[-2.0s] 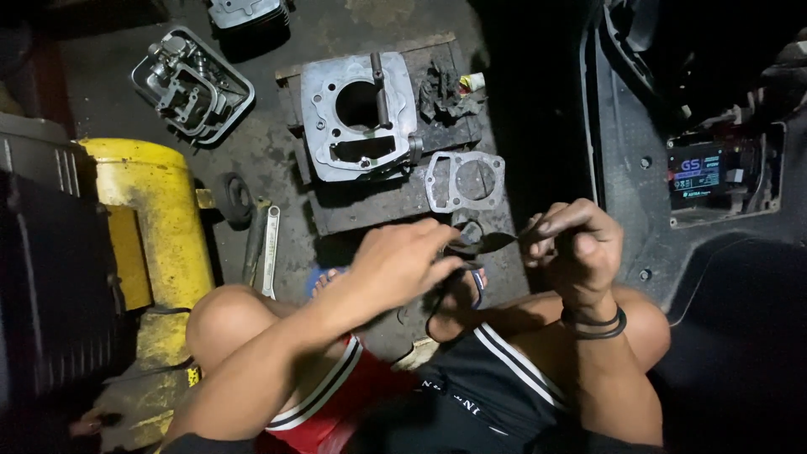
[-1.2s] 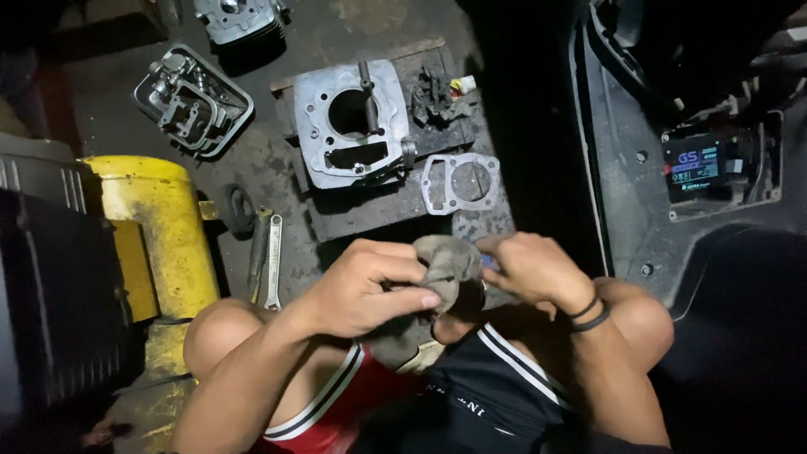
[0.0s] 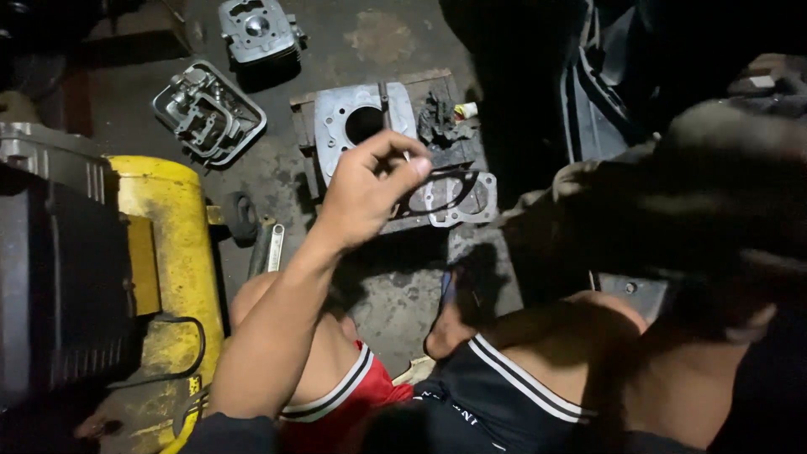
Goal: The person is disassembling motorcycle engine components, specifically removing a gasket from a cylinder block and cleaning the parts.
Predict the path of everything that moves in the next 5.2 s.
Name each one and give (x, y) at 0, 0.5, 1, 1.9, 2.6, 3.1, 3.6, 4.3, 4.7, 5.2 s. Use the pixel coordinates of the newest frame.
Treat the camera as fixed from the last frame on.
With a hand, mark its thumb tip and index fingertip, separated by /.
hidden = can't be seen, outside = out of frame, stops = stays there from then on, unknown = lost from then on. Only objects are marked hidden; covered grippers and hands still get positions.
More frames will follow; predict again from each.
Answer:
dark metal gasket: (431, 194) (410, 161) (332, 161) (363, 178) (514, 178) (517, 170) (501, 171) (501, 180) (492, 185) (490, 184)
gray-brown rag: (668, 202) (528, 211) (535, 192) (504, 159) (651, 109) (536, 168) (527, 182) (527, 182) (524, 183) (531, 183)
light gray gasket: (462, 199) (462, 199) (493, 166) (475, 84) stops
left hand: (428, 168)/(431, 158) (383, 130)/(382, 116) (263, 143)/(264, 124) (337, 174)/(336, 158) (473, 129)/(485, 112) (495, 149)/(485, 142) (492, 154)/(483, 184) (493, 157)/(482, 192) (487, 154)/(481, 186) (477, 145)/(478, 176)
right hand: (523, 220)/(501, 193) (499, 183)/(525, 183) (542, 165)/(547, 148) (489, 122)/(490, 117) (605, 137)/(597, 129) (521, 172)/(520, 178) (529, 164)/(510, 173) (524, 178)/(510, 181) (531, 185)/(512, 185) (537, 181)/(520, 186)

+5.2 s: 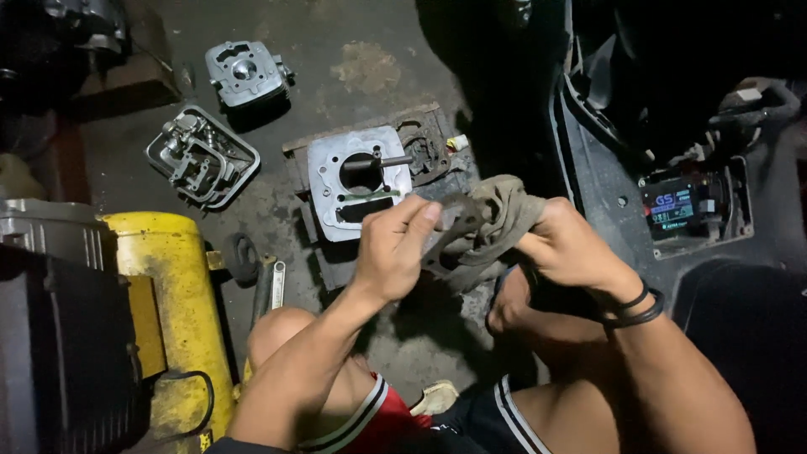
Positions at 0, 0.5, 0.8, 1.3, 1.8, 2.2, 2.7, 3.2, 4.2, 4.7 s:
dark metal gasket: (453, 236) (453, 236) (459, 234) (455, 236) (456, 240) (460, 243) (451, 241) (464, 266) stops
gray-brown rag: (496, 227) (512, 222) (503, 221) (510, 222) (512, 222) (510, 222) (514, 222) (500, 241) (500, 224) (497, 229)
left hand: (432, 204)/(438, 232) (422, 200)/(429, 229) (442, 214)/(439, 243) (428, 214)/(434, 242) (432, 218)/(436, 246) (439, 219)/(440, 249) (422, 207)/(423, 244) (455, 227)/(438, 258) stops
right hand: (501, 225)/(485, 230) (505, 225)/(497, 227) (484, 225)/(478, 227) (501, 224)/(496, 229) (495, 231)/(487, 233) (495, 234)/(491, 237) (508, 233)/(506, 240) (500, 238)/(498, 256) (486, 218)/(474, 218) (489, 232)/(476, 227)

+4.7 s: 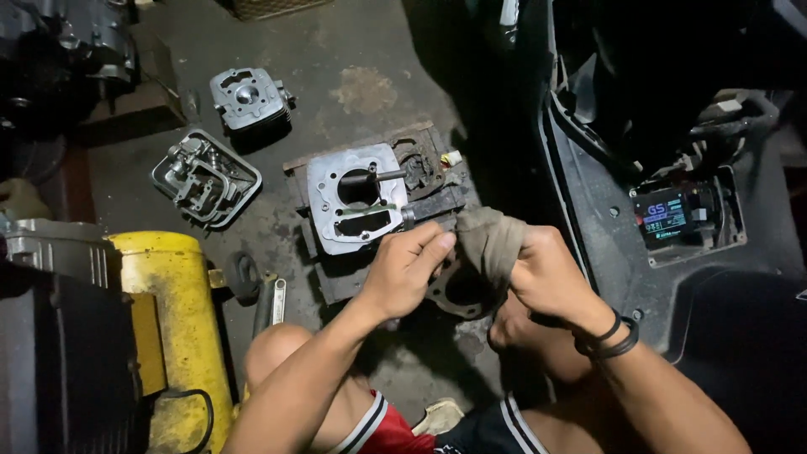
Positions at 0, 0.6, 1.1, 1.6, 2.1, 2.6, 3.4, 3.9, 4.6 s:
dark metal gasket: (460, 276) (464, 283) (469, 269) (467, 259) (441, 261) (449, 296) (441, 289) (450, 302) (441, 295)
gray-brown rag: (490, 242) (495, 253) (513, 243) (528, 239) (568, 228) (486, 268) (502, 263) (490, 265) (493, 259)
left hand: (448, 235)/(438, 271) (453, 240)/(443, 275) (446, 233)/(446, 257) (452, 247)/(451, 248) (422, 233)/(421, 247) (455, 276)/(440, 289) (444, 267)/(434, 280) (457, 283)/(443, 294) (449, 270)/(440, 282)
right hand: (482, 245)/(470, 240) (482, 253)/(474, 258) (507, 239)/(491, 241) (522, 212)/(503, 192) (551, 235)/(547, 202) (481, 268)/(481, 283) (489, 266)/(488, 267) (477, 269)/(473, 268) (475, 262)/(468, 258)

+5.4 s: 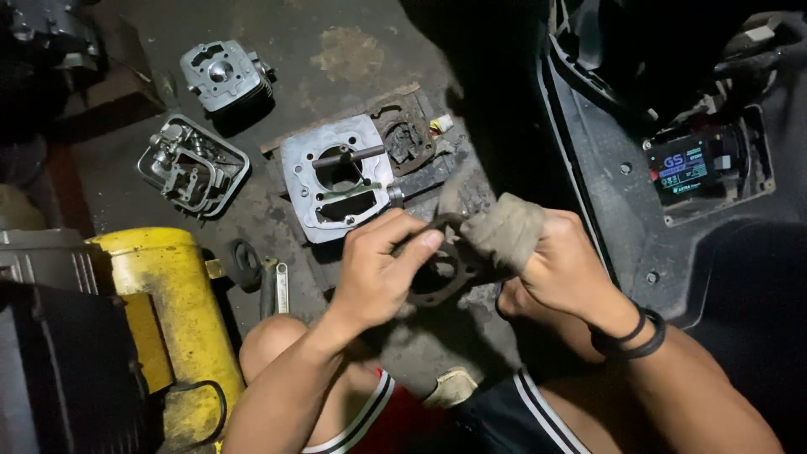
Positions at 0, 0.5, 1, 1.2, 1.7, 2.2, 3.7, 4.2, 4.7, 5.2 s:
dark metal gasket: (440, 262) (429, 248) (402, 217) (441, 234) (416, 222) (439, 222) (446, 253) (480, 257) (460, 276) (463, 278)
gray-brown rag: (502, 230) (528, 215) (507, 234) (491, 242) (482, 255) (507, 232) (507, 249) (544, 234) (520, 250) (524, 252)
left hand: (437, 233)/(434, 248) (411, 219)/(408, 237) (355, 191)/(363, 202) (401, 215)/(410, 226) (354, 202)/(367, 214) (360, 206)/(380, 180) (408, 218)/(410, 223) (449, 247)/(444, 244) (439, 243)/(439, 240) (461, 257)/(459, 250)
right hand: (483, 232)/(483, 238) (486, 274)/(503, 227) (482, 233)/(468, 220) (469, 241)/(445, 212) (453, 260)/(452, 258) (493, 230)/(486, 241) (493, 270)/(494, 253) (519, 282)/(512, 231) (522, 282)/(509, 260) (504, 278)/(492, 255)

